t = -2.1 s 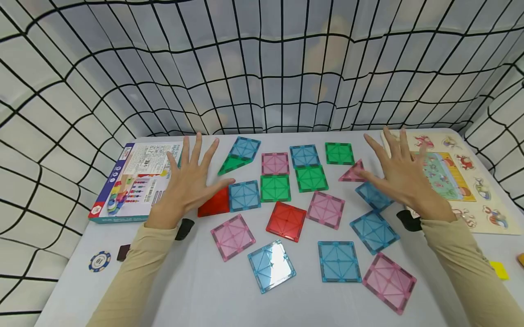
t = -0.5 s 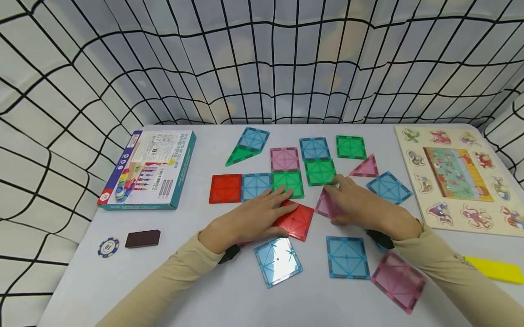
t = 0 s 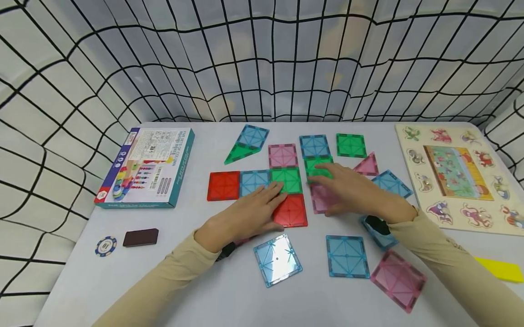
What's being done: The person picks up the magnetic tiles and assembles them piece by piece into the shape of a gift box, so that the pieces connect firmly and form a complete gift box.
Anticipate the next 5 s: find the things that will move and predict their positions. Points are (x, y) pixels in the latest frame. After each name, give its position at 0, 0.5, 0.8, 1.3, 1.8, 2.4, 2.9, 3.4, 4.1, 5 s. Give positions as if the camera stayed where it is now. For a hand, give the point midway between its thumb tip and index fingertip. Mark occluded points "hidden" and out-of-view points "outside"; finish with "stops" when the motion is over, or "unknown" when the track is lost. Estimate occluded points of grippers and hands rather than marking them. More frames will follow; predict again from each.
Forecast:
red square magnetic tile: (224, 185) (224, 185) (224, 185) (224, 185) (229, 186) (217, 182) (221, 186) (211, 187) stops
pink square magnetic tile: (325, 198) (328, 207) (322, 209) (324, 215) stops
pink square magnetic tile: (242, 242) (242, 242) (242, 242) (242, 242) (242, 242) (242, 242) (242, 242) (257, 227) (266, 221) (262, 225)
blue square magnetic tile: (392, 185) (392, 185) (392, 185) (392, 185) (392, 185) (392, 185) (392, 185) (392, 185) (379, 186) (391, 181)
blue square magnetic tile: (314, 145) (316, 152) (315, 153) (316, 158) stops
green square magnetic tile: (318, 167) (320, 175) (318, 177) (319, 186) stops
right hand: (307, 197) (311, 203) (305, 203) (290, 168) (278, 176) (274, 175) (245, 219) (306, 181) (339, 182) (372, 178)

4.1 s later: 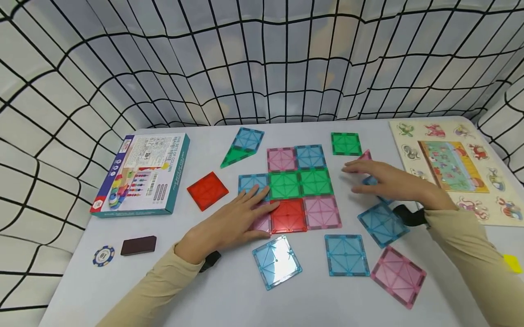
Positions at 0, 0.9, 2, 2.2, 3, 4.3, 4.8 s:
pink square magnetic tile: (260, 223) (257, 227) (257, 226) hidden hidden (249, 221) (249, 221)
blue square magnetic tile: (373, 183) (385, 178) (345, 183) stops
blue square magnetic tile: (383, 223) (383, 223) (383, 223) (382, 225) (350, 217) stops
blue square magnetic tile: (347, 255) (347, 255) (347, 255) (347, 255) (347, 255) (321, 256) (324, 253)
blue square magnetic tile: (277, 263) (277, 263) (277, 263) (277, 263) (277, 263) (287, 265) (287, 255)
right hand: (335, 181) (368, 176) (329, 189) (357, 216) (335, 227) (306, 257) (328, 234)

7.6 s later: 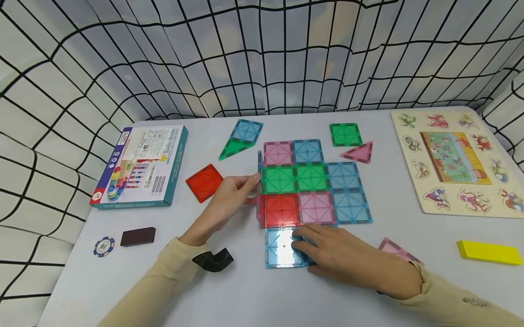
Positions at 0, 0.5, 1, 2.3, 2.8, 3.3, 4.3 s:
blue square magnetic tile: (323, 236) (324, 231) hidden (317, 221) (321, 221) stops
blue square magnetic tile: (284, 248) (284, 248) (281, 234) (281, 223) stops
right hand: (291, 257) (287, 255) (293, 239) (303, 220) (309, 223) (308, 223) (358, 163)

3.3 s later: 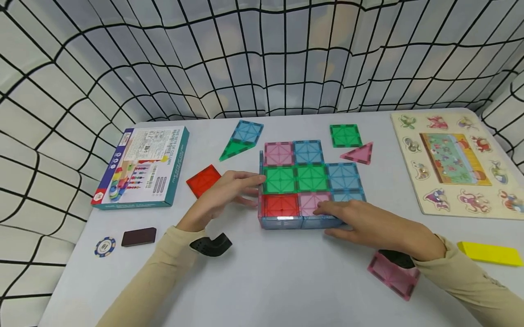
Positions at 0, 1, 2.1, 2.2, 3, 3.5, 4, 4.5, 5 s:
blue square magnetic tile: (344, 176) (344, 174) (332, 169) stops
left hand: (253, 178) (254, 179) (244, 152) (246, 145) (247, 140) (259, 148) (258, 148) (243, 148) (259, 156)
right hand: (308, 224) (358, 164) (324, 147) (321, 141) (322, 132) (319, 146) (315, 146) (331, 127) (327, 137)

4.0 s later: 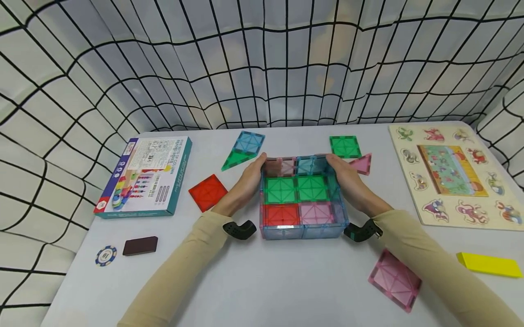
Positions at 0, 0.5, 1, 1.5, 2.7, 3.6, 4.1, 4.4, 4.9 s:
left hand: (260, 157) (245, 157) (261, 164) (267, 163) (269, 161) (266, 159) (258, 155) (272, 155) (278, 159)
right hand: (315, 155) (330, 138) (327, 147) (298, 162) (301, 160) (303, 161) (313, 157) (311, 159) (309, 159)

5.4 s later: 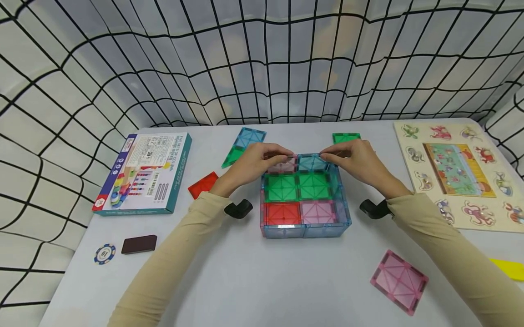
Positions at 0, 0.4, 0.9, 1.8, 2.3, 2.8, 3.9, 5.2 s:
green square magnetic tile: (346, 138) (346, 138) (346, 145) (348, 144) (351, 146) (328, 134) (275, 173) (274, 174)
left hand: (279, 157) (277, 154) (245, 163) (253, 173) unknown
right hand: (312, 156) (323, 141) (333, 147) (335, 143) (341, 139) (326, 121) (270, 169) (272, 176)

